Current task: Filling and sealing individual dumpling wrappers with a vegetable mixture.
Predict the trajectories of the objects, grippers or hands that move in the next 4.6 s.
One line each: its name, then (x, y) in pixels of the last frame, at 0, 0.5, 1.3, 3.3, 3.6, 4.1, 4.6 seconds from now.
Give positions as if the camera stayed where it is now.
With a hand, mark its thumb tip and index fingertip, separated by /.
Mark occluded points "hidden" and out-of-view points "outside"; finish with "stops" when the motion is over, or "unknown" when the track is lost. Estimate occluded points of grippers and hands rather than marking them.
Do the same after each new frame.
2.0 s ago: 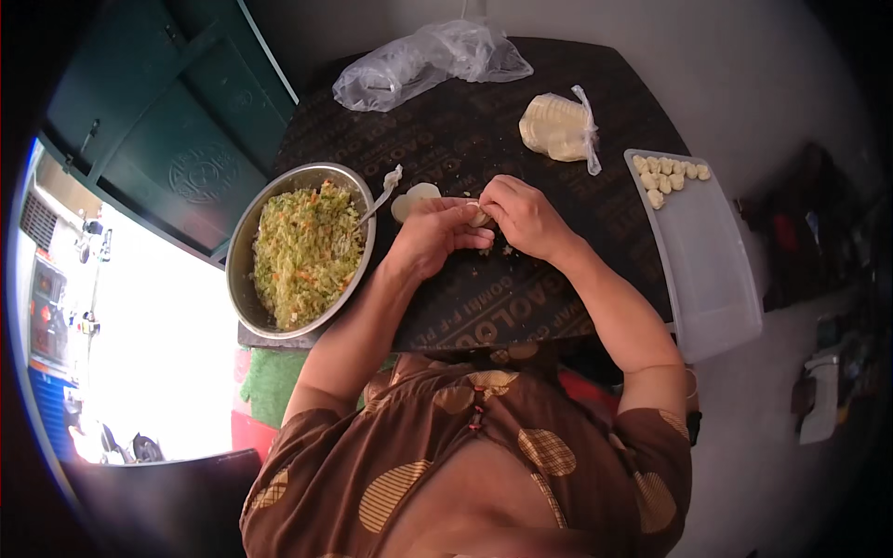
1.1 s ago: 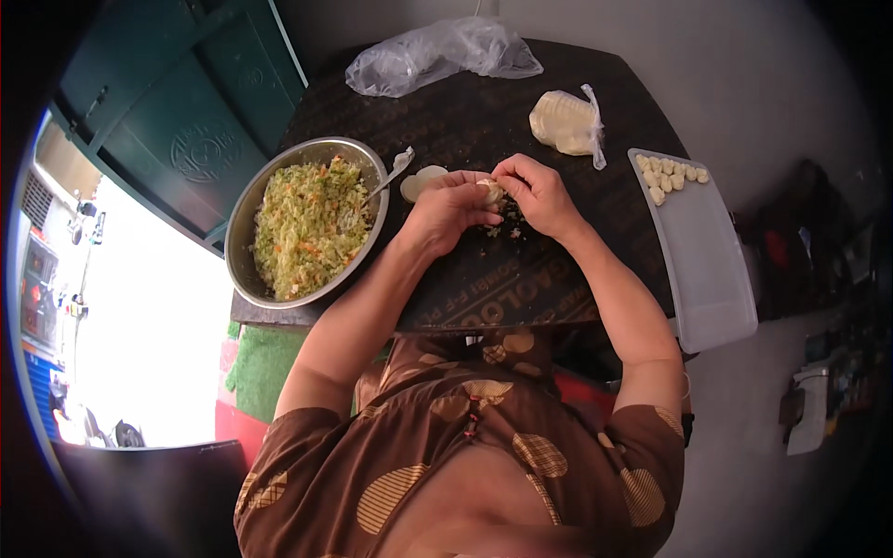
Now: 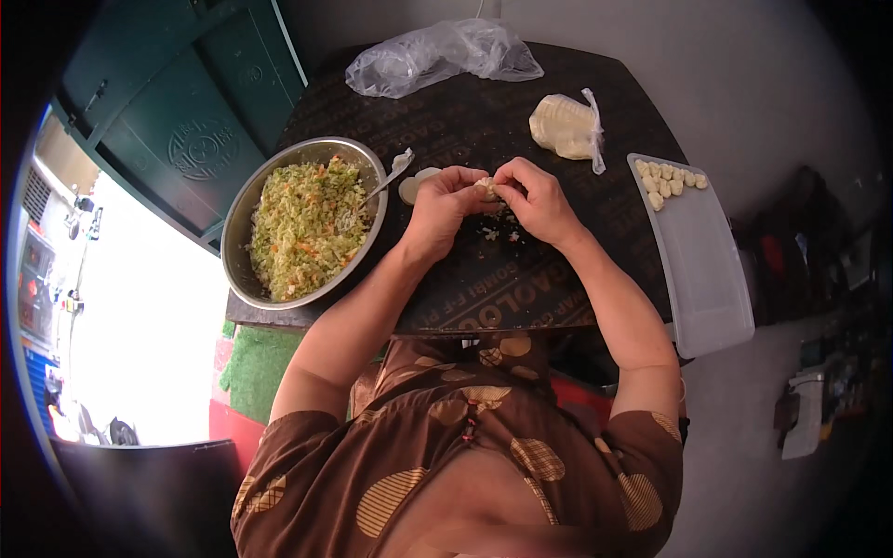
small pleated dumpling: (486, 187) (483, 181) (488, 192) (663, 216) stops
left hand: (483, 185)/(486, 178) (476, 178)/(474, 168) (481, 184)/(481, 174) (464, 169)/(474, 176) unknown
right hand: (498, 187)/(502, 181) (495, 187)/(499, 171) (492, 197)/(494, 186) (661, 220)/(671, 229) (657, 219)/(666, 225) (667, 204)/(676, 201) (498, 170)/(492, 160)

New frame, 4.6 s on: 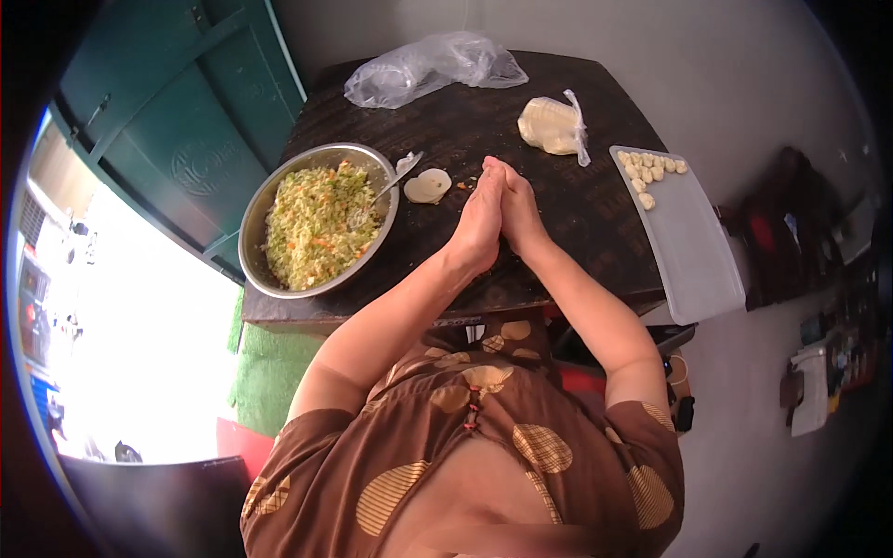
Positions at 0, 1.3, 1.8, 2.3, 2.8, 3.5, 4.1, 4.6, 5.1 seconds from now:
round dumpling wrapper: (434, 183) (434, 183) (434, 183) (434, 183) (434, 183) (434, 183) (433, 181) (476, 164) (495, 162)
left hand: (490, 171)/(509, 172) (447, 190)/(455, 192) (513, 231)/(505, 224) (480, 271)/(460, 236) (464, 270)/(430, 233) (464, 243)/(458, 233) (457, 238)/(453, 226) (451, 200)/(431, 163) (469, 166)/(470, 164)
right hand: (491, 167)/(485, 160) (497, 165)/(492, 166) (486, 158)/(489, 157) (500, 176)/(506, 149) (475, 185)/(468, 174) (444, 173)/(441, 175) (439, 174)/(437, 172) (474, 158)/(473, 155) (486, 159)/(487, 158)

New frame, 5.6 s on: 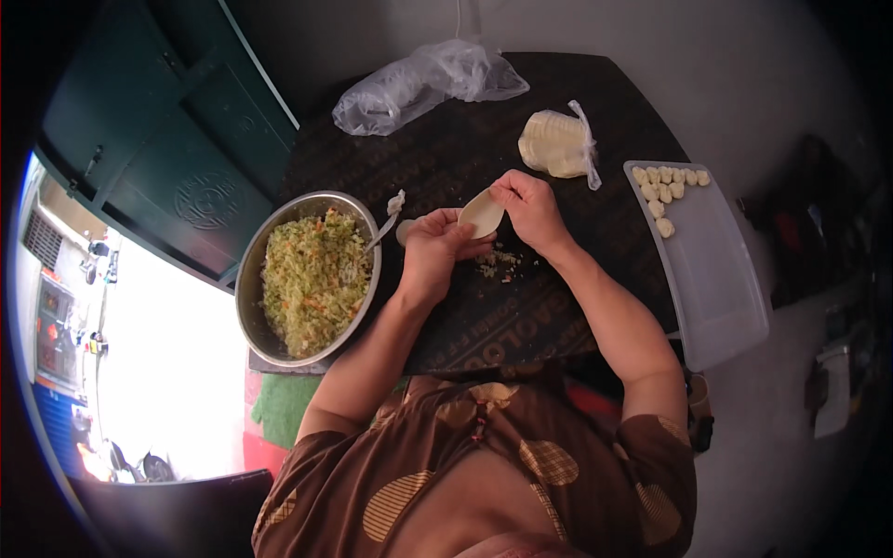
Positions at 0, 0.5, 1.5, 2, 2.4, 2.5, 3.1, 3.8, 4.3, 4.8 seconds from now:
round dumpling wrapper: (481, 213) (488, 219) (467, 227) (468, 232) stops
left hand: (469, 222)/(473, 216) (475, 231)/(478, 225) (449, 210)/(454, 213) (455, 213)/(461, 219) (460, 214)/(467, 218) (462, 215)/(468, 219) (461, 214)/(468, 217) (457, 211)/(466, 216) (464, 217)/(469, 220) (465, 219)/(469, 223)
right hand: (490, 189)/(494, 195) (490, 192)/(491, 200) (479, 213)/(482, 215) (479, 215)/(480, 219) (480, 212)/(483, 216) (479, 212)/(482, 217) (515, 223)/(482, 212) (507, 219)/(479, 212) (477, 215)/(478, 218) (479, 215)/(483, 220)

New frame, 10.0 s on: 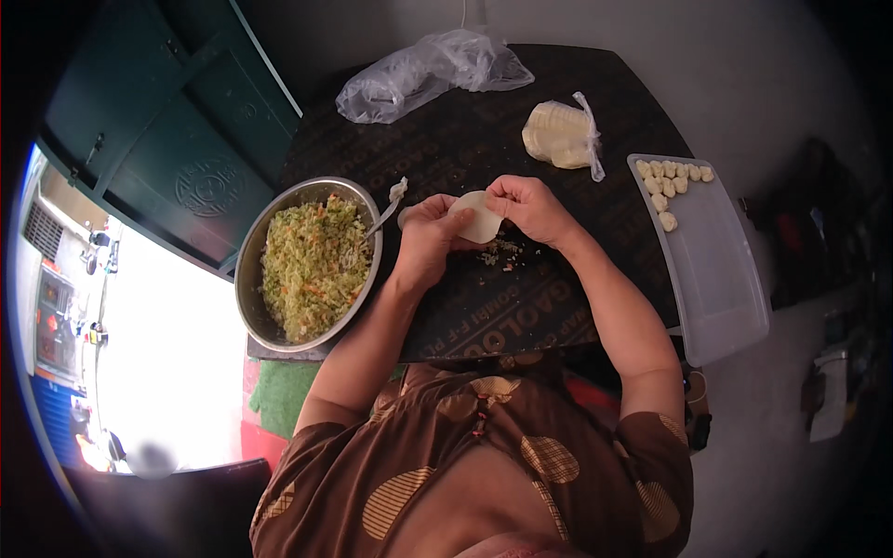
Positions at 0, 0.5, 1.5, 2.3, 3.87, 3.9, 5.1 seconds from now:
round dumpling wrapper: (477, 218) (476, 224) (478, 235) (441, 305) (418, 346) (419, 344) (431, 308)
left hand: (469, 207)/(470, 210) (462, 203)/(472, 209) (486, 225)/(486, 223) (438, 292)/(446, 286) (417, 332)/(421, 328) (420, 332)/(424, 328) (429, 295)/(439, 291)
right hand: (485, 197)/(484, 205) (482, 206)/(484, 209) (484, 204)/(483, 206) (449, 208)/(445, 169) (465, 289)/(450, 248) (473, 279)/(460, 238) (466, 231)/(464, 202)

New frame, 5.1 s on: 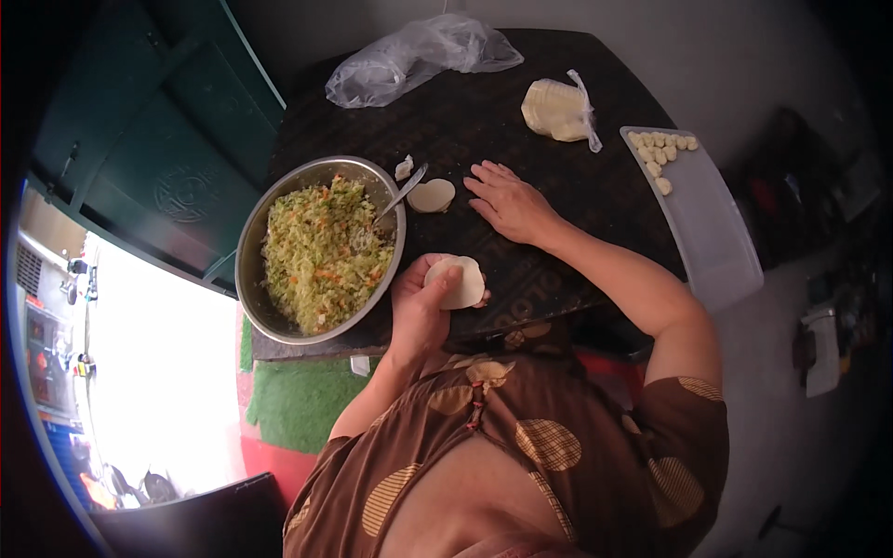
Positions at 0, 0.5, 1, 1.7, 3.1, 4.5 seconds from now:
round dumpling wrapper: (455, 282) (453, 271) (478, 283) (312, 280) (314, 255) (482, 200)
metal spoon: (398, 198) (398, 198) (398, 198) (389, 199) (372, 202) (377, 201)
left hand: (453, 268)/(459, 265) (448, 255)/(460, 250) (465, 266)/(482, 263) (282, 267)/(297, 251) (287, 244)/(304, 231) (462, 189)/(482, 180)
right hand: (473, 207)/(468, 178) (532, 209)/(538, 183) (524, 216)/(517, 188) (384, 183)/(388, 195) (393, 176)/(384, 191) (497, 149)/(493, 153)

